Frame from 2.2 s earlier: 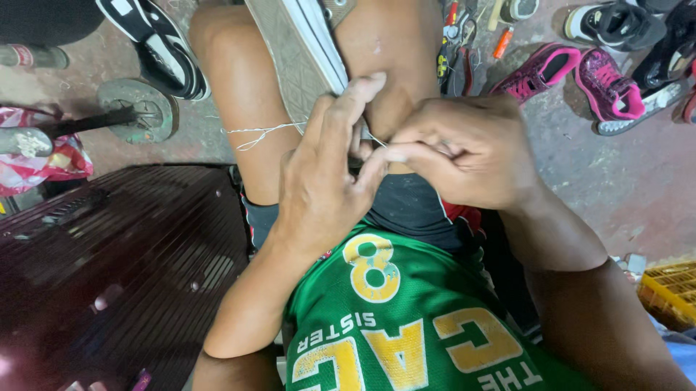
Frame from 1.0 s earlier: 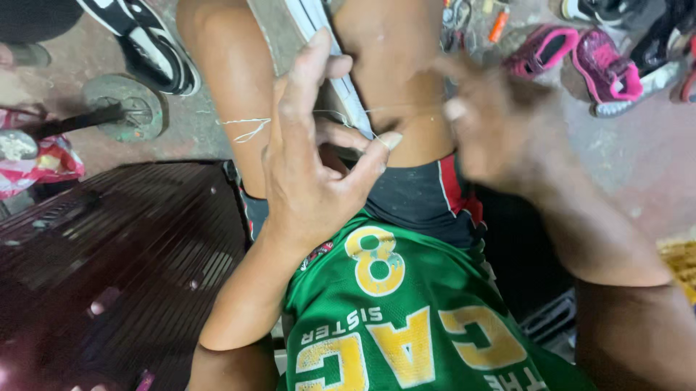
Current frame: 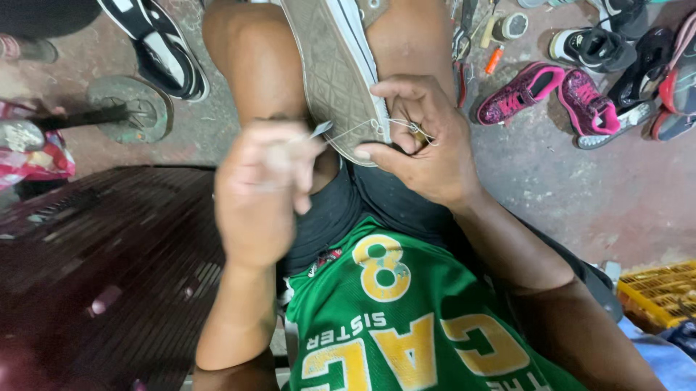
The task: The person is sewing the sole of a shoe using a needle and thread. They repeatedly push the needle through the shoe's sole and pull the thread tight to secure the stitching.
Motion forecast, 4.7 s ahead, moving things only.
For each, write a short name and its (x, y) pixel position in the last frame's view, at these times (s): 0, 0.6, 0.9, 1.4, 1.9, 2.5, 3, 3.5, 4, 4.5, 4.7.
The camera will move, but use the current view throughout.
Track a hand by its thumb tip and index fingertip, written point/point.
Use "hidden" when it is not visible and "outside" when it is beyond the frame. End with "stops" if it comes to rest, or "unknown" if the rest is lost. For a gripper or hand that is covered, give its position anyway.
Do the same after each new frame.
brown canvas sneaker with white trim: (337, 63) (335, 63) (335, 63) (334, 56) (340, 47) (343, 43) (336, 46) (344, 63) (343, 55) stops
wooden-handled sewing awl: (419, 134) (408, 130) (410, 122) (460, 145) (409, 120) (435, 85) (462, 50) (510, 86) (464, 147) (443, 148) (445, 148)
white sewing thread: (353, 128) (286, 145) (298, 130) (347, 133) (347, 111) (434, 99) (359, 111) (350, 106) (448, 98) stops
left hand: (308, 152)/(307, 145) (192, 169)/(161, 216) (210, 144)/(187, 157) (353, 152)/(314, 153) (305, 103)/(286, 145) (370, 127)/(347, 125) (360, 124)/(315, 133) (260, 94)/(260, 98) (391, 135)/(339, 123) (386, 142)/(335, 129) (386, 141)/(335, 129)
right hand: (363, 146)/(383, 90) (359, 143)/(377, 96) (360, 139)/(382, 85) (408, 174)/(426, 69) (361, 140)/(381, 71) (487, 81)/(478, 99) (442, 70)/(438, 102) (541, 44)/(503, 45) (427, 134)/(417, 114) (410, 137)/(391, 113) (411, 138)/(391, 113)

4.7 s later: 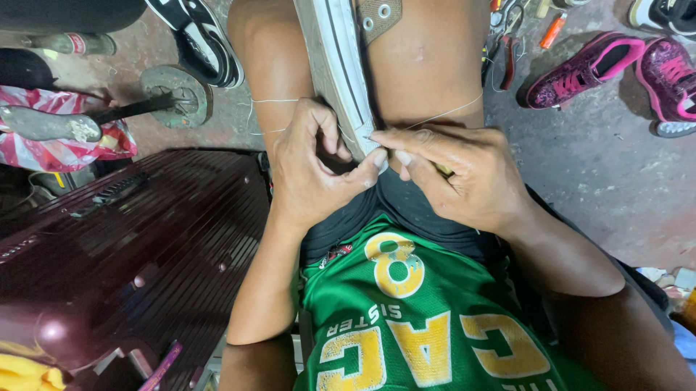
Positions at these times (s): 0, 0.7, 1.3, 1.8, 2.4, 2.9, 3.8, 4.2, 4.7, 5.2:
brown canvas sneaker with white trim: (337, 60) (330, 44) (332, 56) (330, 57) (331, 62) (346, 51) (335, 67) (333, 71) (331, 73) (339, 57)
wooden-handled sewing awl: (439, 166) (429, 153) (443, 113) (435, 102) (427, 104) (453, 95) (436, 130) (412, 133) (377, 133) (431, 108)
white sewing thread: (440, 114) (440, 114) (440, 114) (440, 114) (341, 124) (288, 147) (336, 145) (348, 142) (354, 141) (358, 120)
left hand: (383, 152)/(328, 141) (379, 151)/(329, 121) (377, 141)/(334, 109) (374, 138)/(335, 103) (369, 142)/(309, 115) (216, 156)/(212, 158) (301, 142)/(314, 128) (340, 144)/(336, 128) (341, 139)/(331, 132) (341, 123)/(333, 113)
right hand: (405, 152)/(381, 128) (410, 139)/(380, 119) (407, 118)/(392, 112) (404, 114)/(393, 108) (390, 117)/(397, 110) (413, 115)/(416, 106) (407, 126)/(390, 116) (402, 128)/(385, 121) (394, 144)/(392, 128) (397, 124)/(454, 102)

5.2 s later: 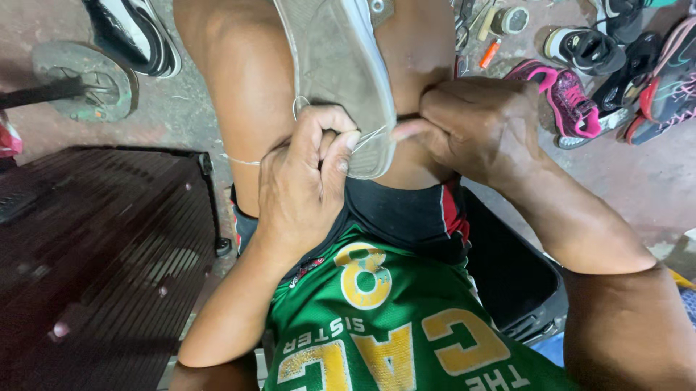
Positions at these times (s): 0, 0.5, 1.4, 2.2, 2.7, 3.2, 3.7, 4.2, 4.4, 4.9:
brown canvas sneaker with white trim: (339, 65) (335, 59) (358, 66) (342, 74) (348, 76) (350, 72) (346, 82) (337, 77) (333, 70) (332, 77)
wooden-handled sewing awl: (437, 126) (474, 106) hidden hidden hidden hidden (507, 155) (419, 167) (414, 161) (411, 155)
white sewing thread: (370, 136) (419, 124) (437, 146) (312, 174) (434, 136) (422, 153) (431, 150) (349, 161) (359, 153) (280, 151)
left hand: (348, 137)/(342, 127) (392, 150)/(339, 117) (433, 181)/(440, 174) (419, 193)/(414, 117) (430, 207)/(398, 116) (440, 202)/(383, 103) (338, 172)/(312, 128) (298, 190)/(299, 181) (359, 170)/(319, 173) (164, 162)/(137, 210)
right hand: (396, 138)/(452, 121) (470, 110)/(522, 122) (441, 157)/(486, 152) (401, 189)/(406, 177) (569, 77)/(563, 71) (630, 95)/(635, 75) (503, 162)/(509, 104) (360, 177)/(391, 118) (363, 165)/(383, 113) (358, 164)/(383, 113)

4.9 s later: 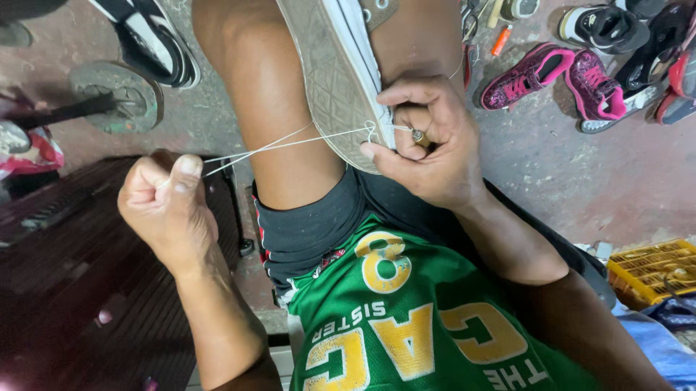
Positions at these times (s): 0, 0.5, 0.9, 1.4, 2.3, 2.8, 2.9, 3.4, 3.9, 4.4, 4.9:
brown canvas sneaker with white trim: (339, 67) (339, 66) (337, 61) (338, 44) (345, 52) (352, 58) (347, 61) (337, 54) (338, 54) (349, 44) (353, 56)
wooden-handled sewing awl: (420, 137) (422, 138) (425, 123) (437, 123) (423, 114) (483, 121) (503, 105) (490, 96) (477, 86) (481, 144) (464, 152)
white sewing thread: (294, 142) (295, 130) (360, 128) (391, 117) (355, 107) (402, 118) (416, 114) (352, 131) (352, 127) (272, 94) (272, 94)
left hand: (188, 158)/(167, 204) (192, 131)/(166, 133) (366, 130)/(341, 124) (381, 118)/(356, 139) (339, 96)/(319, 127) (374, 133)/(352, 115) (376, 132)/(348, 122) (378, 135)/(309, 146) (307, 125)/(292, 131) (407, 134)/(354, 126) (400, 142)/(348, 134)
right hand: (368, 149)/(389, 98) (373, 150)/(394, 102) (407, 132)/(399, 100) (388, 131)/(409, 104) (376, 148)/(395, 69) (441, 123)/(458, 124) (472, 108)/(473, 116) (452, 81)/(449, 106) (510, 48)/(470, 64) (446, 134)/(436, 112) (422, 141)/(404, 118)

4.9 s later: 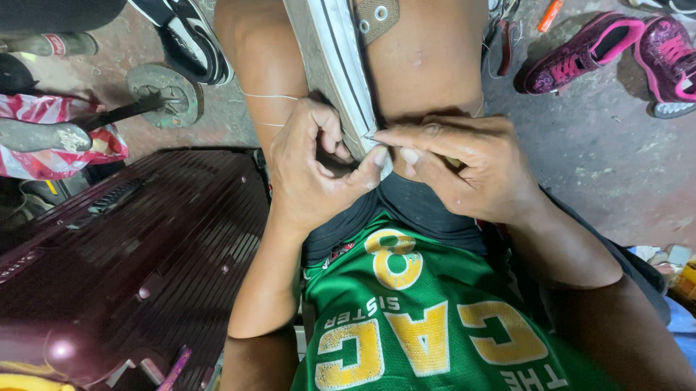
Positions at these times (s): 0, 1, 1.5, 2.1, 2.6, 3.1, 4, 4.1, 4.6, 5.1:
brown canvas sneaker with white trim: (335, 63) (333, 61) (329, 65) (312, 53) (311, 61) (305, 58) (341, 80) (343, 80) (339, 87) (338, 90)
wooden-handled sewing awl: (448, 161) (443, 155) (440, 153) (443, 87) (427, 83) (413, 90) (392, 124) (394, 127) (382, 132) (385, 141)
white sewing thread: (272, 97) (272, 97) (272, 97) (272, 97) (272, 97) (272, 97) (355, 138) (340, 147) (341, 137) (363, 142)
left hand: (386, 148)/(331, 141) (386, 153)/(338, 142) (365, 145)/(328, 134) (371, 137)/(321, 128) (367, 138)/(331, 111) (366, 134)/(327, 105) (326, 172)/(321, 160) (300, 170)/(300, 170) (323, 151)/(333, 131) (350, 146)/(338, 140)
right hand: (405, 148)/(384, 126) (423, 149)/(384, 129) (421, 135)/(388, 126) (412, 103)/(399, 98) (391, 108)/(382, 101) (376, 117)/(384, 100) (408, 135)/(390, 119) (409, 136)/(391, 118) (431, 131)/(391, 123) (411, 145)/(400, 139)

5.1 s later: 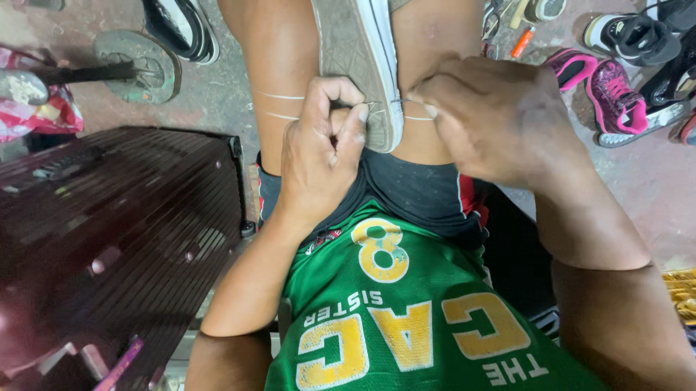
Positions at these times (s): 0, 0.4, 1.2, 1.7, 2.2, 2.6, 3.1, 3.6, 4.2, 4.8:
brown canvas sneaker with white trim: (357, 52) (354, 29) outside outside outside outside outside (354, 13) (342, 23) (346, 29)
wooden-handled sewing awl: (405, 101) (400, 88) hidden hidden (491, 141) (489, 133) (487, 121) (484, 106) (421, 111) (420, 107)
white sewing thread: (372, 111) (373, 96) (433, 78) (303, 101) (428, 115) (297, 102) (437, 80) (401, 85) (362, 87) (283, 109)
left hand: (363, 109)/(353, 101) (359, 99)/(349, 90) (423, 117)/(375, 59) (408, 108)/(415, 99) (361, 105)/(379, 37) (431, 144)/(438, 40) (424, 149)/(376, 22) (346, 123)/(313, 51) (338, 105)/(317, 95) (159, 131)/(133, 181)
right hand: (429, 108)/(420, 99) (403, 99)/(437, 87) (480, 82)/(526, 100) (415, 160)/(439, 118) (448, 145)/(452, 146) (411, 127)/(417, 107) (690, 27)/outside (501, 95)/(492, 43) (366, 114)/(387, 59) (367, 116)/(388, 67)

